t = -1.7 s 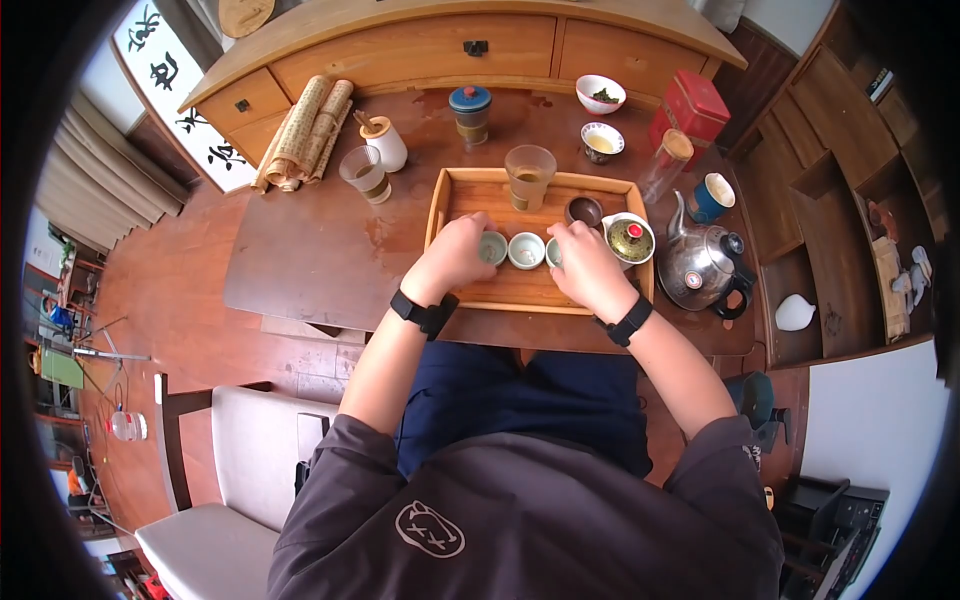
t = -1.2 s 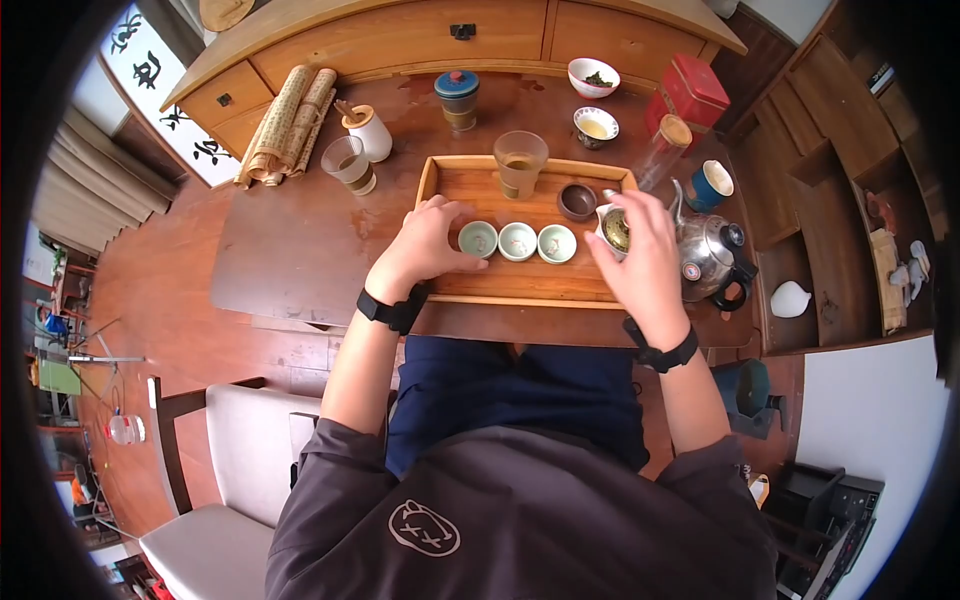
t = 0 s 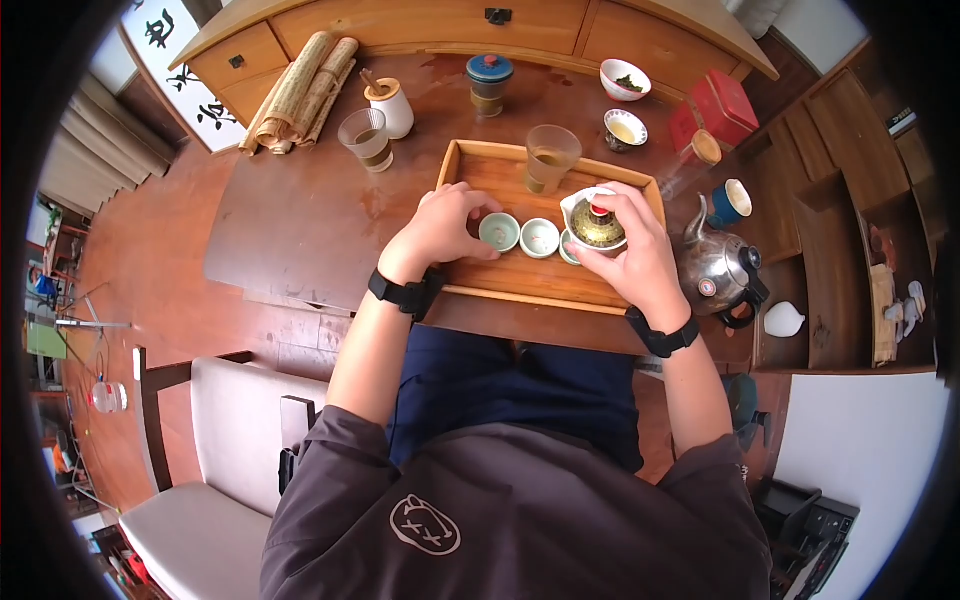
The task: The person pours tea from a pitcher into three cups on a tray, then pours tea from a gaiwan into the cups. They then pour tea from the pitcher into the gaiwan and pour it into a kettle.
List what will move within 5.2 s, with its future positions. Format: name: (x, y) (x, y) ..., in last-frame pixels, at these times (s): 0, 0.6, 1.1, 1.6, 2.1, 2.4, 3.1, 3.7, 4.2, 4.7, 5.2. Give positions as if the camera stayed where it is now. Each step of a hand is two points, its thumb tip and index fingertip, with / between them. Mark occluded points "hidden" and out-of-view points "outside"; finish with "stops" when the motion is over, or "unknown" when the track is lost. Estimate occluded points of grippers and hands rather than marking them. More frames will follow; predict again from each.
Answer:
white gaiwan teapot with green lid and red knob: (595, 220) (575, 215) (558, 217) (543, 219) (535, 221) (533, 221) (531, 222) (535, 219) (559, 222) (570, 221) (578, 222)
right hand: (575, 244)/(595, 202) (555, 240)/(569, 195) (545, 243)/(552, 201) (533, 247)/(533, 205) (537, 247)/(525, 206) (539, 246)/(523, 206) (538, 247)/(519, 208) (539, 246)/(523, 206) (563, 248)/(548, 209) (571, 248)/(558, 208) (579, 249)/(566, 207)

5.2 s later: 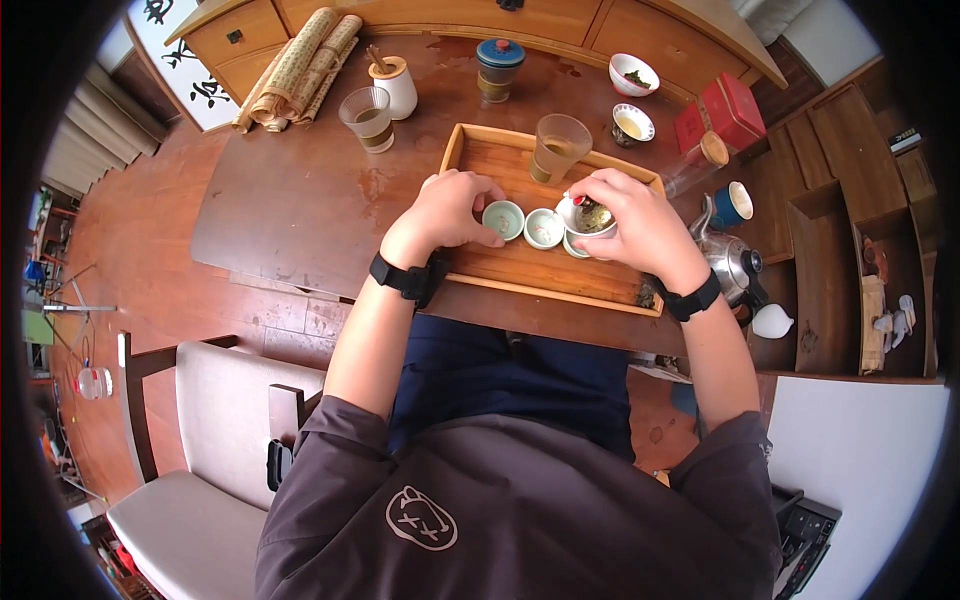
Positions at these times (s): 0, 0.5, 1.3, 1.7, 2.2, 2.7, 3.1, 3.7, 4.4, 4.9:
white gaiwan teapot with green lid and red knob: (588, 214) (614, 228) (648, 227) (653, 236) stops
small celadon teacup: (502, 220) (502, 220) (502, 220) (502, 220) (502, 220) (502, 221) (506, 219) (440, 187) (403, 199) (403, 199)
small celadon teacup: (543, 228) (543, 228) (543, 228) (543, 228) (543, 228) (542, 229) (536, 228) (614, 177) (577, 124) (584, 124)
left hand: (496, 246)/(498, 207) (494, 245)/(498, 206) (494, 243)/(497, 205) (496, 246)/(498, 208) (496, 249)/(497, 209) (502, 249)/(504, 204) (508, 250)/(509, 209) (449, 214)/(446, 174) (409, 216)/(407, 179) (438, 208)/(437, 165)
right hand: (587, 242)/(577, 199) (615, 252)/(607, 211) (632, 248)/(652, 207) (636, 248)/(665, 221) (633, 263)/(668, 208) (549, 260)/(554, 209) (539, 249)/(544, 217) (616, 192)/(619, 162) (576, 136)/(580, 114) (609, 138)/(608, 122)

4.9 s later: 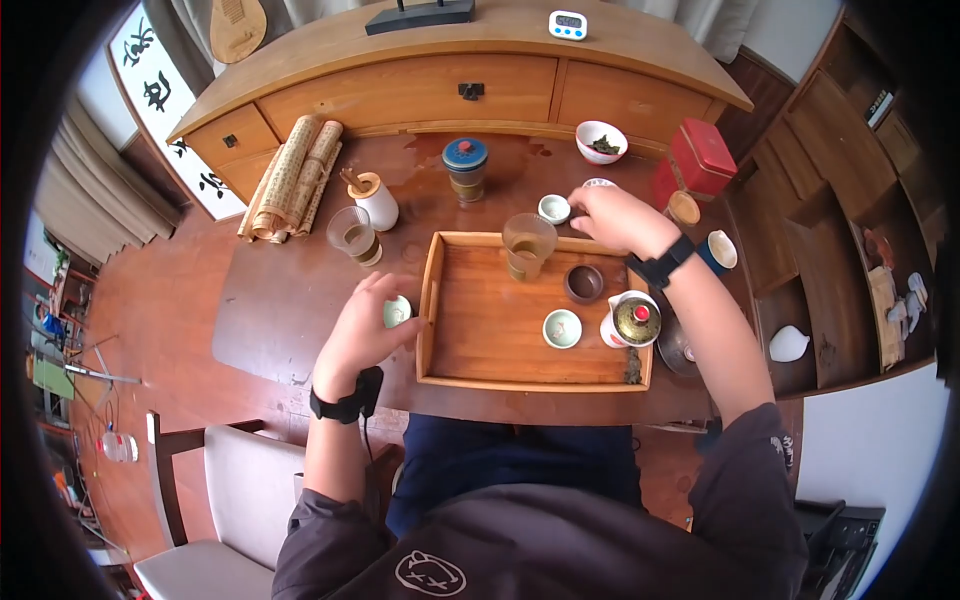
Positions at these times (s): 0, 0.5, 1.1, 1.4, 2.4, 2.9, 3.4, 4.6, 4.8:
small celadon teacup: (394, 310) (394, 310) (394, 310) (394, 310) (394, 310) (394, 310) hidden (393, 303) (400, 273)
small celadon teacup: (561, 328) (561, 328) (551, 322) (522, 296) (521, 295) (514, 319) stops
left hand: (420, 326)/(414, 284) (555, 356)/(555, 306) (553, 347)/(550, 306) (530, 322)/(521, 283) (531, 318)/(518, 277) (513, 342)/(518, 302) (477, 326)/(470, 282) (402, 323)/(393, 287) (413, 295)/(401, 259)
right hand: (575, 226)/(573, 208) (607, 336)/(626, 285) (607, 337)/(629, 290) (606, 338)/(627, 288) (607, 339)/(627, 289) (608, 337)/(629, 288) (607, 335)/(627, 287) (555, 225)/(551, 196) (555, 217)/(554, 183)

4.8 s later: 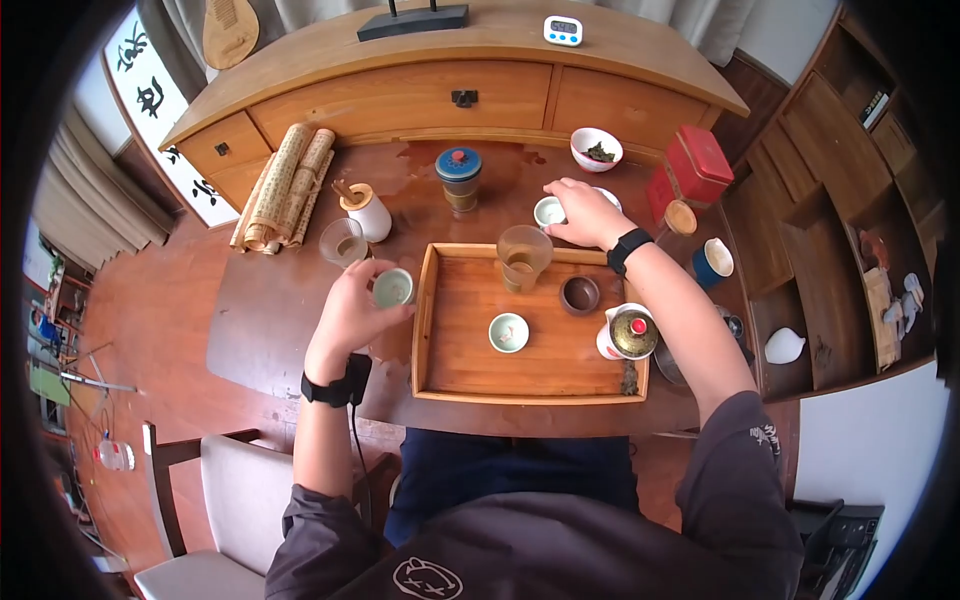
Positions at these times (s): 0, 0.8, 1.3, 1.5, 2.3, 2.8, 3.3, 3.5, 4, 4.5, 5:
white gaiwan teapot with green lid and red knob: (629, 333) (629, 333) (629, 333) (629, 333) (629, 333) (629, 333) (629, 333) (622, 337) (548, 330) (517, 325) (508, 325)
small celadon teacup: (393, 288) (515, 233) (471, 330) (479, 332) (493, 331) (479, 333) stops
small celadon teacup: (549, 211) (549, 236) (541, 343) (544, 341) (543, 335) (557, 331) stops
left hand: (407, 310)/(394, 273) (505, 256)/(515, 211) (471, 351)/(466, 313) (476, 352)/(476, 313) (490, 354)/(508, 316) (482, 364)/(471, 306) (483, 361)/(467, 310) (476, 361)/(468, 314) stops
right hand: (549, 228)/(549, 193) (557, 260)/(552, 225) (545, 363)/(552, 334) (550, 360)/(555, 338) (556, 339)/(552, 328) (614, 352)/(632, 307) (605, 347)/(639, 308) (600, 352)/(629, 317) (534, 358)/(541, 314) (511, 350)/(506, 311) (512, 350)/(492, 311)

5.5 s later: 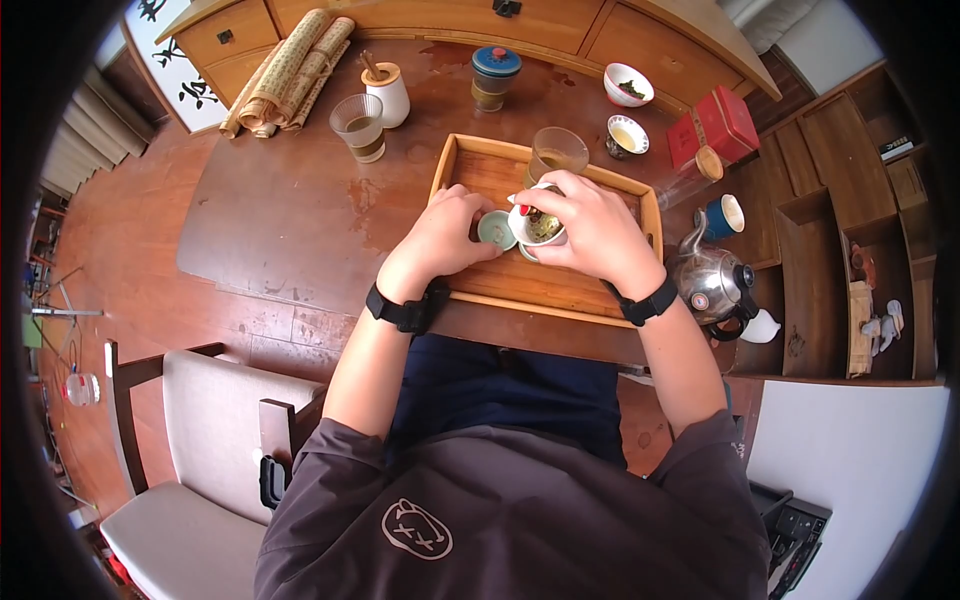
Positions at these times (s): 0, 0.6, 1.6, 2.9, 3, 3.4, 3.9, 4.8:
white gaiwan teapot with green lid and red knob: (537, 220) (543, 216) (596, 225) (650, 252) (653, 256) (656, 260) (656, 264) (653, 270)
right hand: (541, 245)/(522, 203) (542, 244)/(526, 198) (591, 253)/(583, 205) (631, 264)/(661, 237) (636, 265)/(666, 240) (636, 272)/(671, 250) (635, 276)/(669, 253) (533, 265)/(532, 217)

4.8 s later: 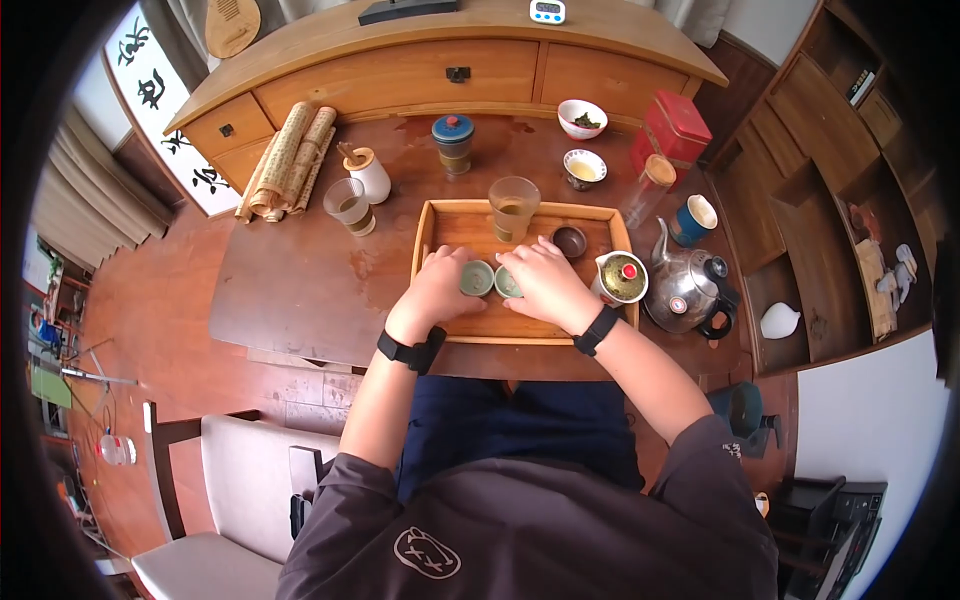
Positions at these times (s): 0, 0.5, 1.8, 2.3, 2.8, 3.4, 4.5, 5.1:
small celadon teacup: (475, 277) (447, 261) (392, 272) stops
small celadon teacup: (549, 278) (549, 278) (549, 278) (549, 278) (549, 277) (500, 178) (511, 273) (507, 273)
small celadon teacup: (509, 280) (544, 239) (538, 183) stops
left hand: (480, 308)/(473, 261) (455, 285)/(444, 248) (400, 278)/(384, 237) (542, 302)/(534, 253) (551, 301)/(547, 262) (504, 201)/(490, 164) (511, 295)/(515, 255) (426, 279)/(420, 238)
right hand: (511, 302)/(502, 261) (540, 258)/(540, 221) (552, 179)/(545, 161) (586, 276)/(606, 250) (590, 266)/(604, 256) (592, 267)/(605, 258) (591, 268)/(605, 257) (591, 259)/(612, 240)

